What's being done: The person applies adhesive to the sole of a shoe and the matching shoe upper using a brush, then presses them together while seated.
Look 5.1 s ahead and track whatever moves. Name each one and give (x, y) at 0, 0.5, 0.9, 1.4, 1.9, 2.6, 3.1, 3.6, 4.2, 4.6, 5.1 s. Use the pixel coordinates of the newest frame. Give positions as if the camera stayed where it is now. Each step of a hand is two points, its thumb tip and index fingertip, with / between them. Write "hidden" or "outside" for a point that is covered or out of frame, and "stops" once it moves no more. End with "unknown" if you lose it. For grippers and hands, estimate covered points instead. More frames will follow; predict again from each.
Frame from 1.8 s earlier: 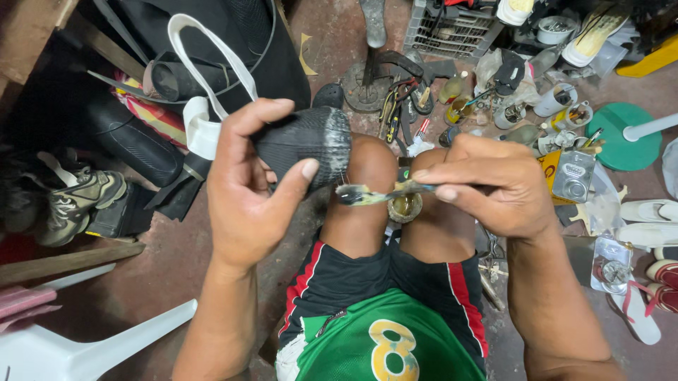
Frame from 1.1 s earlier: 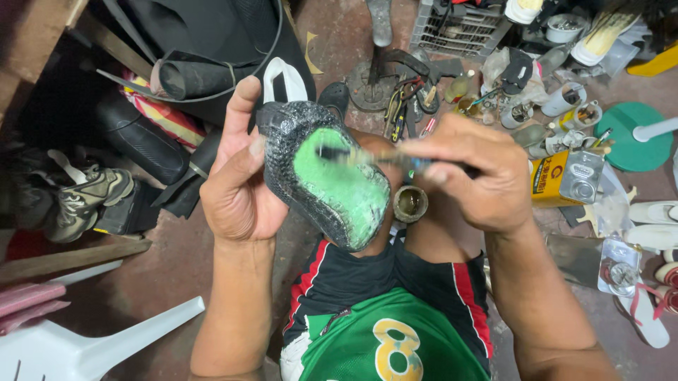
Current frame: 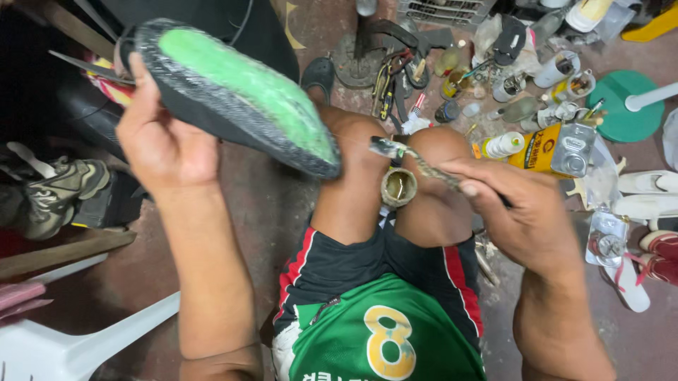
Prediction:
black knit shoe with green underside: (233, 97) (242, 112) (255, 97) (303, 111) (324, 112) (324, 112) (316, 105) (309, 101) (305, 148) (231, 164) (222, 213)
glue-coated toothbrush: (436, 173) (454, 184) (465, 192) (427, 195) (392, 169) (366, 148) (380, 161) (396, 173) (371, 173) (424, 215) (386, 249)
left hand: (142, 73)/(136, 41) (158, 91)/(147, 60) (169, 70)/(181, 54) (218, 86)/(221, 61) (247, 93)/(237, 66) (258, 91)/(249, 67) (244, 81)/(235, 59) (232, 83)/(224, 60) (223, 126)/(228, 85) (133, 150)/(127, 111) (98, 211)/(93, 187)
right hand: (450, 181)/(438, 162) (416, 196)/(426, 198) (512, 198)/(492, 191) (452, 214)/(446, 193) (418, 194)/(411, 169) (385, 170)/(377, 143) (400, 183)/(390, 158) (419, 199)/(409, 172) (395, 193)/(387, 167) (440, 232)/(436, 203) (412, 249)/(412, 240)

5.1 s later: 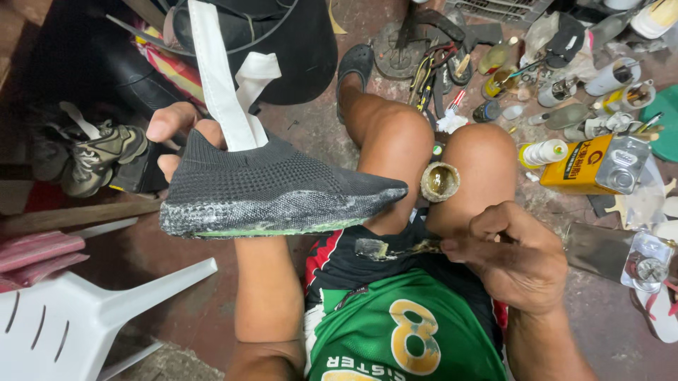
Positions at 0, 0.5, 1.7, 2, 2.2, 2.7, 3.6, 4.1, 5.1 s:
black knit shoe with green underside: (270, 188) (289, 215) (271, 186) (294, 191) (284, 181) (192, 124) (192, 109) (245, 110) (325, 58)
glue-coated toothbrush: (424, 248) (386, 248) (417, 242) (402, 224) (394, 214) (554, 170) (487, 203) (460, 196) (488, 197)
left hand: (157, 169)/(156, 145) (176, 201)/(175, 177) (162, 169)/(158, 130) (199, 168)/(209, 134) (186, 161)/(196, 131) (129, 114)/(141, 96) (126, 128)/(143, 120) (204, 126)/(198, 88) (381, 175)/(408, 141)
right hand: (450, 251)/(453, 242) (417, 255)/(415, 241) (441, 254)/(446, 234) (422, 236)/(422, 216) (418, 233)/(418, 212) (553, 205)/(526, 189) (498, 218)/(506, 209) (458, 200)/(472, 191) (417, 134)/(384, 122)

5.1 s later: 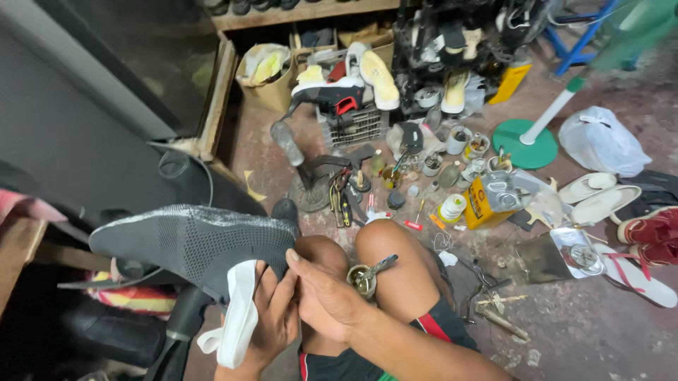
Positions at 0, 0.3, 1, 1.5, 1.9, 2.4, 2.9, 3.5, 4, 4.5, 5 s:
black knit shoe with green underside: (201, 243) (224, 238) (217, 256) (209, 260) (273, 206) (259, 227) (231, 247) (200, 258) (228, 263) (210, 270) (206, 259)
left hand: (293, 298)/(295, 263) (299, 299)/(310, 267) (306, 308)/(316, 268) (314, 301)/(313, 266) (335, 299)/(334, 274) (255, 281)/(263, 256) (258, 288)/(262, 265) (254, 273)/(268, 260) (256, 297)/(261, 275) (246, 304)/(255, 280) (255, 285)/(263, 263)
right hand: (294, 256)/(270, 259) (308, 252)/(288, 254) (306, 252)/(289, 257) (303, 248)/(282, 254) (339, 230)/(325, 239) (316, 273)/(305, 264) (301, 296)/(288, 285) (296, 309)/(283, 285) (300, 298)/(289, 275) (301, 301)/(286, 282) (291, 302)/(292, 259)

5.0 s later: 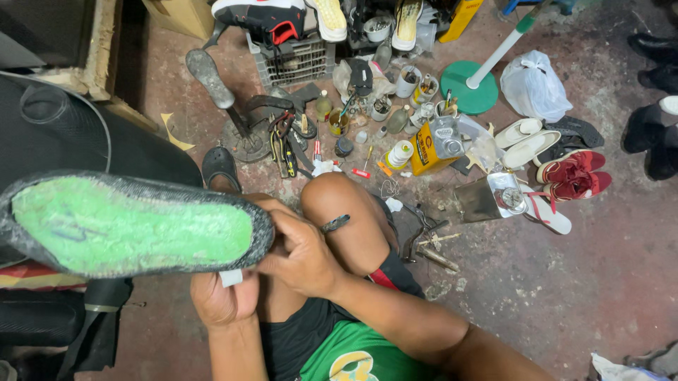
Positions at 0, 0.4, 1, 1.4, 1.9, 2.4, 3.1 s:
black knit shoe with green underside: (132, 224) (151, 218) (155, 237) (236, 170) (498, 145) (520, 124) (541, 74)
glue-coated toothbrush: (333, 224) (333, 224) (333, 224) (333, 224) (333, 224) (307, 253) (218, 266)
small glue jar: (322, 233) (322, 233) (322, 233) (322, 233) (322, 233) (289, 250) (196, 250)
left hand: (204, 248)/(211, 222) (231, 245)/(225, 226) (236, 242)/(230, 220) (310, 284)/(258, 227) (323, 279)/(296, 229) (309, 265)/(270, 229) (241, 247)/(173, 228)
right hand: (247, 265)/(244, 217) (260, 245)/(253, 220) (269, 248)/(265, 239) (341, 215)/(336, 195) (522, 189)/(506, 184) (540, 184)/(518, 183) (571, 156)/(550, 159)

